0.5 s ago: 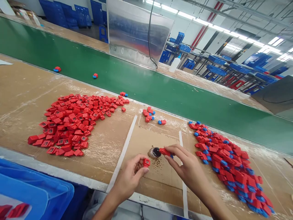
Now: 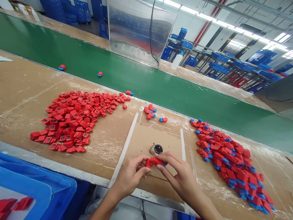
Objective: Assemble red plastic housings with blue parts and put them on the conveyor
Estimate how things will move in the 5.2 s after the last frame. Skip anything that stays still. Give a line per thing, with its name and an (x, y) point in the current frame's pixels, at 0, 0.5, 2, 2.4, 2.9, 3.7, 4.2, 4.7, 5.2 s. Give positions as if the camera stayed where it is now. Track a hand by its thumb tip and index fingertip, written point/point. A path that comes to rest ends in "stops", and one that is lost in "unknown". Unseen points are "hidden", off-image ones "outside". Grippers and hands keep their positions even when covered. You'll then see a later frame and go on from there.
red housing with blue tip: (158, 161) (153, 166) hidden hidden hidden hidden hidden hidden hidden
red housing with blue tip: (129, 93) (129, 93) (145, 100) (159, 103) (181, 149) (172, 150) (163, 165) (159, 171) (182, 157)
small red plastic cap: (125, 106) (125, 106) hidden (133, 149) (145, 152) (150, 159) (151, 164) (150, 168) (166, 158)
left hand: (150, 168)/(155, 163) (149, 171)/(156, 169) (130, 121)/(133, 122) (136, 148)/(137, 150) (148, 156)/(150, 149) (154, 165)/(154, 161) (154, 169)/(159, 164) (153, 173)/(156, 177) (149, 176)/(154, 156)
right hand: (159, 165)/(155, 159) (157, 170)/(151, 168) (144, 98)/(144, 96) (158, 105)/(157, 103) (177, 150)/(172, 145) (169, 152)/(167, 147) (161, 166)/(157, 160) (159, 172)/(154, 172) (177, 158)/(172, 154)

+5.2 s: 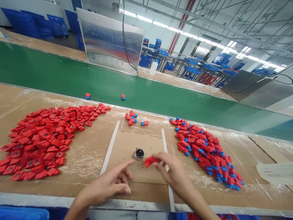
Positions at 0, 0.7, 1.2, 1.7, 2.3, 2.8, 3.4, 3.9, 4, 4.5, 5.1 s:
red housing with blue tip: (123, 97) (123, 97) (128, 99) (148, 133) (142, 160) (139, 158) (132, 172) (130, 178) (130, 179) (164, 149) hidden
small red plastic cap: hidden hidden hidden (108, 139) (113, 158) (127, 168) (132, 172) (131, 176) (130, 177) (157, 151) hidden
left hand: (130, 185)/(136, 164) (106, 113)/(105, 112) (108, 115)/(109, 113) (112, 138)/(112, 140) (116, 159)/(118, 154) (128, 172)/(130, 163) (133, 178)/(137, 171) (133, 181)/(138, 177) (133, 182)/(138, 179) (125, 167)/(128, 145) (96, 120)/(92, 120)
right hand: (156, 161)/(152, 158) (151, 110)/(150, 110) (128, 101)/(130, 100) (150, 135)/(148, 131) (149, 159)/(144, 154) (148, 157)/(144, 151) (140, 173)/(137, 166) (139, 179)/(133, 177) (138, 180)/(133, 179) (164, 152)/(161, 149) (146, 108)/(146, 110)

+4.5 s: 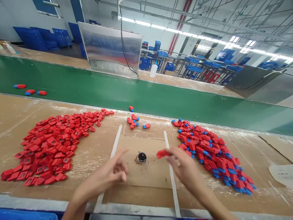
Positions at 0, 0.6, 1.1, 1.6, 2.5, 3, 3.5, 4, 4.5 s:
red housing with blue tip: (131, 109) (131, 109) (143, 114) (164, 155) (157, 160) (147, 161) (137, 175) (134, 181) (180, 144)
small red plastic cap: hidden hidden (95, 137) (111, 146) (122, 161) (133, 169) (135, 176) (134, 180) (176, 145)
left hand: (128, 172)/(131, 150) (99, 126)/(96, 126) (95, 138)/(96, 138) (112, 146)/(114, 145) (126, 162)/(126, 159) (137, 174)/(138, 169) (138, 182)/(143, 176) (136, 186)/(140, 186) (114, 155)/(116, 142)
right hand: (167, 156)/(163, 152) (147, 111)/(148, 113) (142, 116)/(143, 116) (164, 154)/(161, 152) (160, 161)/(157, 155) (151, 161)/(147, 156) (144, 176)/(139, 169) (141, 181)/(136, 183) (181, 147)/(178, 144)

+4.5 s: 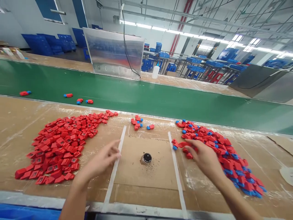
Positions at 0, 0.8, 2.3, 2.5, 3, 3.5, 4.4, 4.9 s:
red housing with blue tip: (150, 127) (150, 127) (153, 161) (155, 160) (149, 173) (147, 178) (157, 170) (196, 140)
small red plastic cap: hidden (109, 125) (144, 175) (143, 175) (143, 177) (142, 179) (151, 169) hidden
left hand: (120, 155)/(121, 143) (111, 126)/(109, 124) (148, 182)/(146, 178) (147, 182)/(145, 177) (148, 184)/(146, 179) (146, 186)/(146, 179) (141, 193)/(139, 157) (109, 127)/(105, 120)
right hand: (186, 147)/(183, 144) (149, 126)/(151, 127) (155, 163)/(152, 162) (157, 161)/(154, 159) (152, 176)/(149, 172) (149, 181)/(144, 178) (159, 170)/(156, 165) (194, 141)/(193, 141)

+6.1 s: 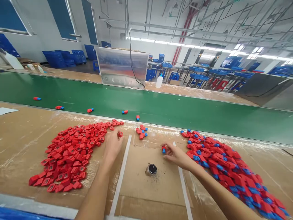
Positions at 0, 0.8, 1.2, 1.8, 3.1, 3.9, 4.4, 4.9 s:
red housing with blue tip: (165, 150) (160, 175) (158, 174) (151, 189) hidden hidden hidden hidden
small red plastic cap: (120, 134) (151, 184) (149, 185) (149, 188) hidden hidden hidden hidden
red housing with blue tip: (138, 118) (138, 118) (138, 118) (138, 118) (162, 121) (167, 168) (163, 171) (157, 186)
small red plastic cap: hidden hidden hidden hidden hidden (129, 156) (146, 184) (149, 189)
left hand: (122, 137)/(123, 136) (153, 189)/(153, 185) (151, 191)/(152, 186) (152, 195)/(155, 188) (115, 127)/(112, 126) (132, 158)/(133, 153) (149, 189)/(150, 185) (152, 197)/(153, 190)
right hand: (165, 153)/(161, 147) (164, 173)/(160, 169) (163, 172)/(160, 167) (156, 189)/(152, 183) (161, 121)/(162, 117) (167, 171)/(162, 164) (163, 173)/(159, 168) (159, 191)/(153, 183)

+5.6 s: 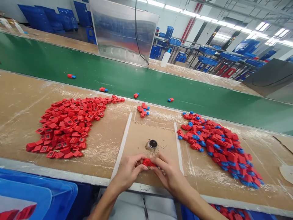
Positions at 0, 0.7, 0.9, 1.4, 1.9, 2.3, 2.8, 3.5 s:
red housing with blue tip: (171, 100) (171, 100) (171, 100) (176, 100) (177, 132) (170, 143) (162, 144) (161, 148)
small red plastic cap: hidden hidden hidden (105, 110) (124, 124) (134, 134) (136, 144) (146, 156)
left hand: (147, 166)/(152, 164) (107, 101)/(98, 98) (106, 104)/(101, 102) (106, 111)/(105, 110) (122, 125)/(125, 123) (134, 135)/(134, 131) (138, 148)/(142, 147) (150, 162)/(150, 156)
right hand: (153, 165)/(148, 165) (201, 120)/(199, 121) (184, 101)/(185, 103) (174, 101)/(174, 101) (176, 133)/(171, 130) (172, 144)/(165, 140) (163, 146)/(159, 143) (162, 151)/(159, 146)

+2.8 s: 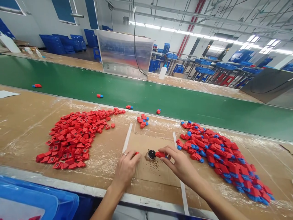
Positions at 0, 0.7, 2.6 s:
small red plastic cap: (137, 154) (146, 166) hidden
left hand: (138, 159)/(142, 157) (150, 173)/(150, 167) unknown
right hand: (162, 157)/(158, 153) (161, 161)/(158, 156) (191, 117)/(190, 115)

